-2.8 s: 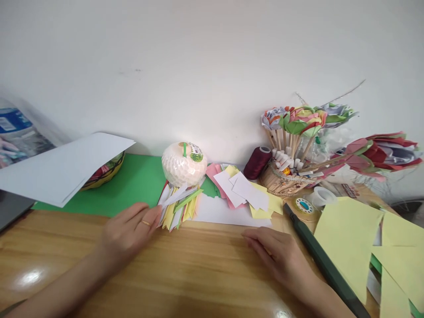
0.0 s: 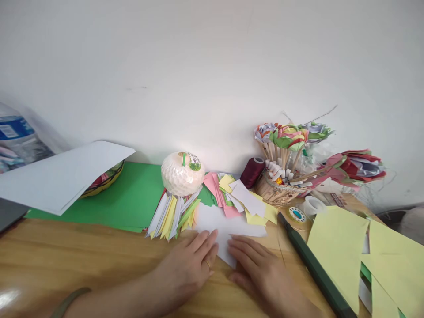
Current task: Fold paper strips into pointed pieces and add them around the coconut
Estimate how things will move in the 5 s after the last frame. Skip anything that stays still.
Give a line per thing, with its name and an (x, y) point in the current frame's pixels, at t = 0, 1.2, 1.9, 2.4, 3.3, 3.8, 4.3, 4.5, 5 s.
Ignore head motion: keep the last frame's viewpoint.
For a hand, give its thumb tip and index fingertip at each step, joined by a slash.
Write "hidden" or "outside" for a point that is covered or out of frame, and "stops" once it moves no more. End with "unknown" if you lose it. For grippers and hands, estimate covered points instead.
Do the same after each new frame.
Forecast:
white rectangular paper strip: (224, 246) (225, 258) stops
left hand: (217, 264)/(217, 247) (202, 256)/(209, 255) (200, 250)/(203, 251) (200, 248)/(202, 252) (209, 247)/(212, 250) (215, 267)/(226, 253) (224, 278)/(221, 275) (216, 271)/(221, 265) (192, 273)/(205, 261)
right hand: (233, 268)/(226, 252) (245, 262)/(245, 264) (242, 255)/(245, 259) (242, 252)/(244, 260) (243, 250)/(244, 262) (249, 287)/(229, 267) (258, 287)/(238, 274) (261, 290)/(240, 271) (268, 294)/(245, 270)

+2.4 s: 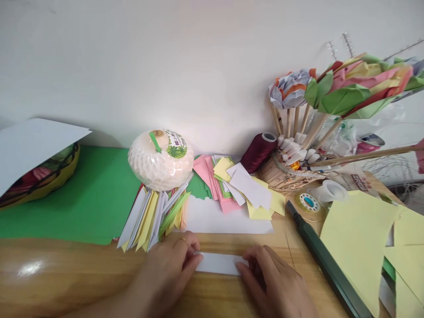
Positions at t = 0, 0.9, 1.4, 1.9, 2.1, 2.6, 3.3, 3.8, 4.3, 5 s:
white rectangular paper strip: (219, 264) (220, 264) (222, 266) (221, 268) (221, 271) (221, 272) (219, 275) (231, 283) (236, 301) (229, 255)
left hand: (191, 251)/(194, 256) (201, 252)/(206, 255) (209, 275)/(223, 259) (221, 294)/(217, 284) (210, 293)/(217, 275) (176, 301)/(196, 273) (174, 287)/(197, 270) (214, 270)/(228, 253) (218, 273)/(218, 278) (220, 274)/(217, 270)
right hand: (243, 260)/(245, 264) (245, 260)/(246, 268) (253, 312)/(226, 279) (266, 314)/(238, 287) (270, 315)/(241, 285) (276, 313)/(247, 282) (249, 273)/(247, 279) (248, 282)/(233, 279) (259, 301)/(232, 296) (235, 280)/(224, 278)

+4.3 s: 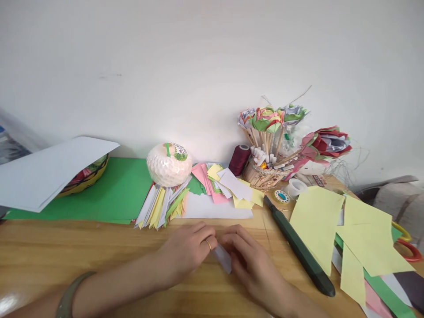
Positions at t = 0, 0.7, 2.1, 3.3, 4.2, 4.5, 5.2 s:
white rectangular paper strip: (222, 256) (218, 227) (214, 229) (213, 227) (220, 258) stops
left hand: (210, 243)/(210, 249) (211, 238)/(209, 240) (201, 242)/(197, 250) (202, 247)/(202, 247) (202, 243)/(209, 237) (201, 243)/(210, 237) (198, 245)/(209, 238)
right hand: (237, 255)/(218, 248) (222, 243)/(214, 244) (216, 241)/(216, 247) (218, 237)/(214, 241) (220, 229)/(216, 232) (220, 230)/(216, 231) (219, 237)/(209, 234)

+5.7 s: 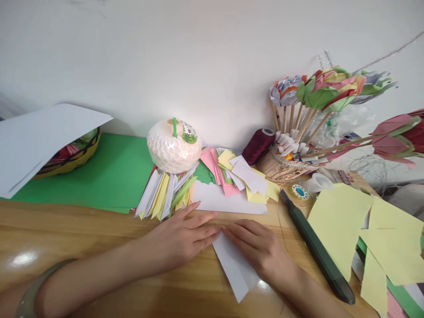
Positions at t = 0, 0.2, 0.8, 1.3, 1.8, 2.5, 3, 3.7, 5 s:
white rectangular paper strip: (234, 263) (233, 264) (234, 263) (230, 225) (229, 224) (228, 222) (228, 222) (230, 228) (235, 257)
left hand: (208, 244)/(220, 235) (208, 242)/(220, 235) (205, 242)/(219, 236) (211, 252)/(221, 244) (212, 250)/(219, 242) (216, 248)/(223, 241) (215, 252)/(224, 241) (213, 243)/(217, 233) (210, 240)/(223, 235)
right hand: (235, 241)/(222, 235) (236, 241)/(222, 236) (256, 257)/(239, 262) (238, 244)/(227, 237) (233, 239)/(230, 247) (233, 233)/(235, 245) (234, 233)/(237, 245) (227, 264)/(218, 252) (239, 241)/(226, 234)

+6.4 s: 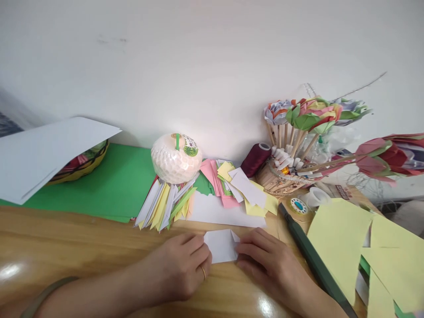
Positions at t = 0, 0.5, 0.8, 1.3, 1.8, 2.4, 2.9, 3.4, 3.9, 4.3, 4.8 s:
white rectangular paper strip: (219, 246) (219, 240) (218, 239) (218, 240) (218, 239) (219, 240) (219, 241) (226, 232) (221, 242) stops
left hand: (207, 261)/(207, 260) (205, 242)/(206, 253) (204, 240)/(205, 249) (202, 242)/(203, 252) (202, 240)/(202, 251) (201, 241)/(200, 252) (195, 241)/(208, 236) (211, 248)/(212, 234) (207, 246)/(214, 242) (203, 239)/(215, 240) (204, 243)/(211, 241)
right hand: (240, 255)/(235, 254) (237, 249)/(235, 257) (236, 246)/(235, 255) (234, 245)/(238, 256) (234, 243)/(236, 253) (239, 241)/(237, 250) (244, 246)/(225, 236) (235, 253)/(226, 242) (244, 247)/(229, 237) (242, 255)/(227, 242) (239, 251)/(227, 238)

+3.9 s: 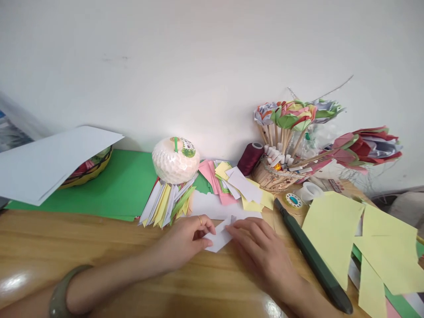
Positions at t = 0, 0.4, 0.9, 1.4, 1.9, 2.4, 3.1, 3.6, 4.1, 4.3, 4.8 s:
left hand: (207, 239)/(214, 236) (203, 233)/(215, 234) (204, 237)/(211, 235) (206, 237)/(210, 230) (203, 232)/(203, 241) (199, 228)/(200, 238) (202, 232)/(213, 231) (200, 251)/(213, 239) stops
right hand: (241, 239)/(227, 230) (239, 245)/(225, 234) (237, 243)/(225, 232) (231, 246)/(226, 235) (234, 240)/(231, 249) (232, 236)/(231, 246) (231, 242)/(218, 232) (228, 239)/(221, 232) (228, 228)/(229, 237) stops

